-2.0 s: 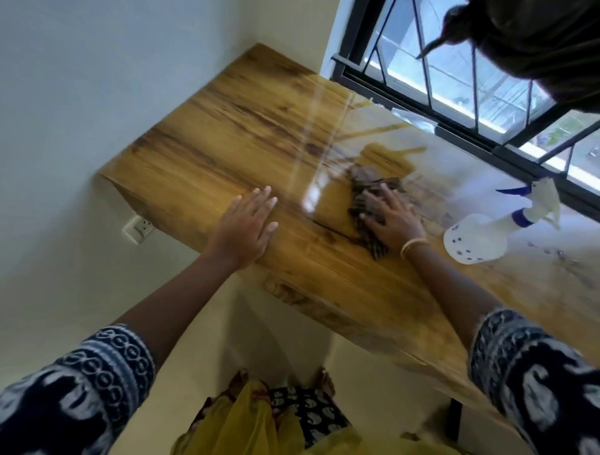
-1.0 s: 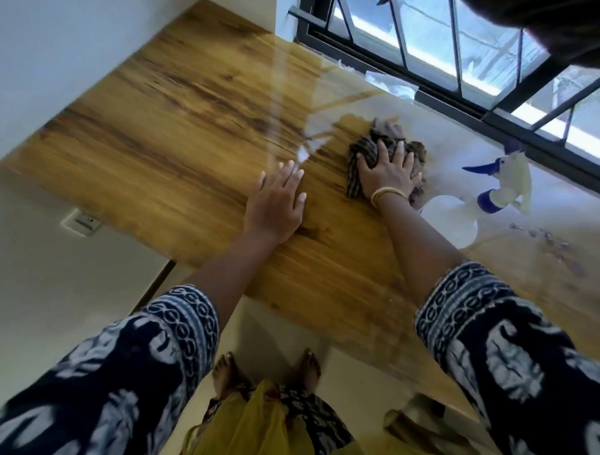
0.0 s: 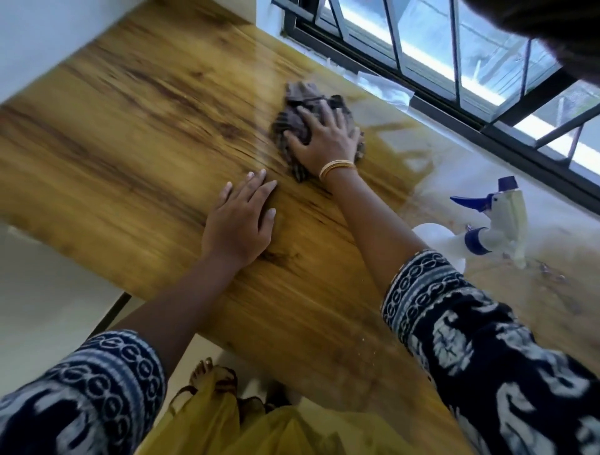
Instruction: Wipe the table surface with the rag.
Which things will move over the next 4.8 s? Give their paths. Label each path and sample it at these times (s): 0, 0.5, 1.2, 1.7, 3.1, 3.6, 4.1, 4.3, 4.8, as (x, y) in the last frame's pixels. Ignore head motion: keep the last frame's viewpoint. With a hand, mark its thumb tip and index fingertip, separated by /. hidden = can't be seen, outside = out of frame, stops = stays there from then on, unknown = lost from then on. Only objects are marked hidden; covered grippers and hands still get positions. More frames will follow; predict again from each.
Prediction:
dark striped rag: (314, 127) (367, 152) (270, 261) (231, 370) (338, 188) (329, 115) (344, 83) (346, 88) (233, 128)
left hand: (268, 209)/(269, 179) (268, 209)/(269, 180) (186, 320)/(198, 283) (180, 370)/(197, 336) (235, 184)/(246, 180) (178, 190)/(182, 172) (175, 189)/(181, 169) (172, 188)/(178, 169) (166, 193)/(171, 176)
right hand: (288, 136)/(303, 111) (333, 155)/(354, 137) (249, 272)/(256, 239) (222, 380)/(233, 346) (343, 158)/(326, 159) (324, 122)/(336, 115) (339, 102)/(346, 86) (336, 90)/(345, 82) (237, 142)/(226, 122)

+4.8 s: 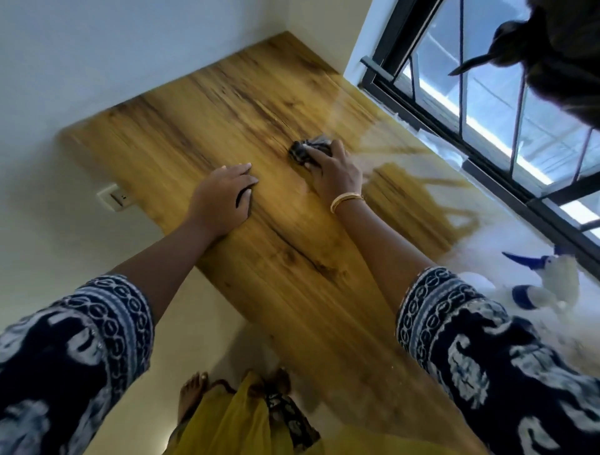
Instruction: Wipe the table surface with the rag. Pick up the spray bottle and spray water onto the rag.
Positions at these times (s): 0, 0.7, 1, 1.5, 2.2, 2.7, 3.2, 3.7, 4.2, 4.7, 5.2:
dark striped rag: (311, 152) (207, 245) (314, 190) (211, 243) (285, 158) (178, 175) (174, 286) (341, 375) (532, 442) outside outside
white spray bottle with blue trigger: (502, 296) (502, 296) (502, 296) (502, 296) (502, 296) (502, 296) (502, 296) (502, 296) (502, 296) (494, 303) (509, 319)
left hand: (246, 192)/(252, 179) (158, 214)/(161, 183) (156, 214)/(162, 183) (154, 213)/(162, 182) (155, 215)/(165, 181) (124, 223)/(134, 207) (123, 266)/(137, 247) (248, 350)/(267, 336) (466, 404)/(447, 390) (538, 311)/(508, 249) (569, 321)/(588, 311)
right hand: (312, 164)/(306, 146) (206, 261)/(200, 239) (310, 201)/(316, 183) (211, 263)/(211, 238) (283, 169)/(291, 153) (185, 189)/(168, 169) (182, 301)/(160, 282) (364, 365)/(336, 356) outside/(528, 386) outside outside

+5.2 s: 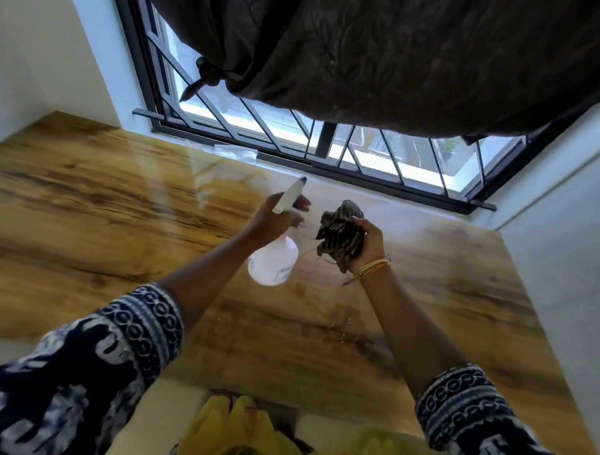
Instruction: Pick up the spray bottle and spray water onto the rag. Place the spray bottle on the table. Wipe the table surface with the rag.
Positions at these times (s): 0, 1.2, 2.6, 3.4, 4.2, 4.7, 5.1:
dark striped rag: (340, 235) (340, 225) (263, 215) (271, 238) (365, 222) (321, 247) (338, 207)
white spray bottle with blue trigger: (278, 239) (264, 262) (169, 201) (164, 206) stops
left hand: (297, 220)/(305, 208) (301, 243)/(307, 243) (188, 172)/(184, 166) (181, 209)/(148, 188) (234, 267)/(222, 255) (268, 277)/(255, 258) (268, 276)/(255, 259)
right hand: (351, 221)/(332, 217) (350, 216)/(333, 208) (271, 203)/(252, 196) (268, 223)/(266, 226) (364, 208)/(371, 205) (299, 268)/(296, 251) (330, 220)/(325, 208)

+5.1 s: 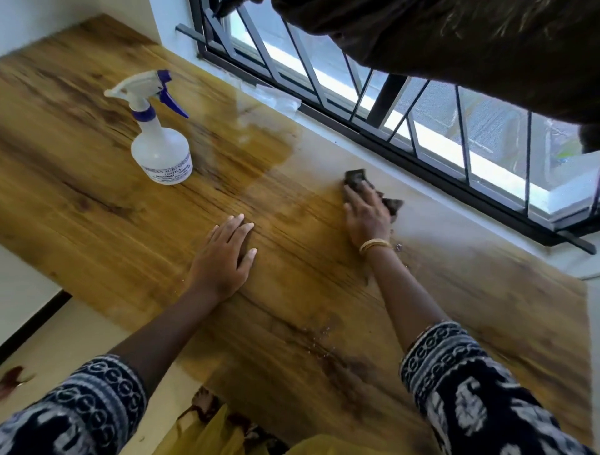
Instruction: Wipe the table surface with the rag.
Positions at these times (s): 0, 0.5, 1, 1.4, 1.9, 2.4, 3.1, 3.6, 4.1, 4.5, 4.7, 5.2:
dark striped rag: (367, 192) (274, 184) (305, 163) (319, 150) (263, 172) (339, 144) (299, 126) (312, 119) (335, 168) (369, 181) (387, 188) (428, 204)
right hand: (352, 205)/(352, 189) (275, 198)/(263, 171) (288, 182)/(285, 157) (313, 173)/(312, 147) (252, 188)/(246, 171) (317, 145)/(315, 130) (287, 136)/(287, 119) (308, 133)/(305, 117) (326, 180)/(320, 161) unknown

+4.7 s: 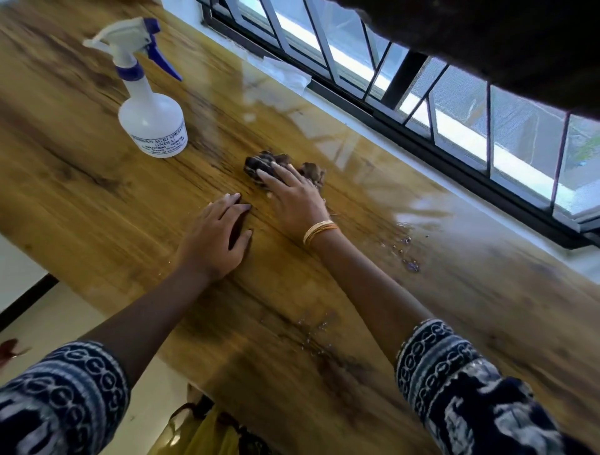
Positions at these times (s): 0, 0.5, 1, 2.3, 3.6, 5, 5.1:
dark striped rag: (399, 175) (444, 195) (370, 174) (296, 176) (127, 304) (385, 262) (410, 255)
left hand: (248, 232)/(244, 206) (247, 232)/(245, 207) (245, 231)/(243, 205) (87, 293)/(92, 259) (53, 325)/(59, 284) (184, 385)/(190, 344) (186, 389)/(191, 346)

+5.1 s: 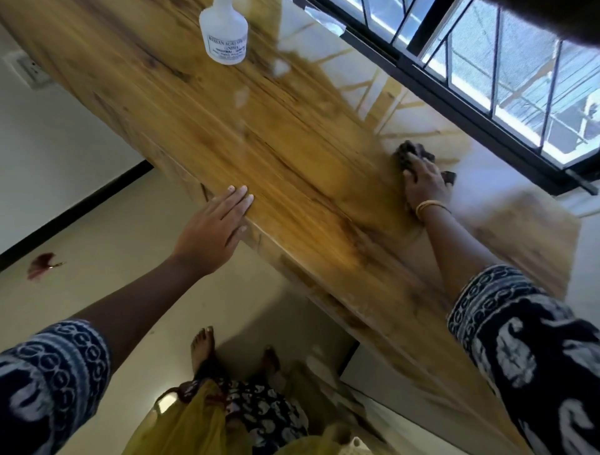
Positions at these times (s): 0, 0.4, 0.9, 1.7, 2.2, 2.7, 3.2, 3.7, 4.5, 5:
dark striped rag: (420, 161) (329, 206) (431, 181) (374, 229) (339, 209) (356, 190) (472, 167) (475, 137) (431, 143) (565, 204)
left hand: (242, 225)/(246, 198) (233, 222)/(250, 195) (218, 225)/(247, 199) (209, 230)/(231, 200) (234, 230)/(240, 215) (318, 222)/(319, 200) (414, 204)/(413, 174) (417, 203)/(416, 176) stops
right hand: (407, 173)/(411, 157) (332, 233)/(319, 214) (415, 187)/(424, 172) (357, 241)/(370, 226) (339, 228)/(347, 207) (350, 208)/(350, 188) (464, 181)/(468, 165) (458, 149)/(459, 135) (432, 166)/(438, 148) (556, 203)/(571, 198)

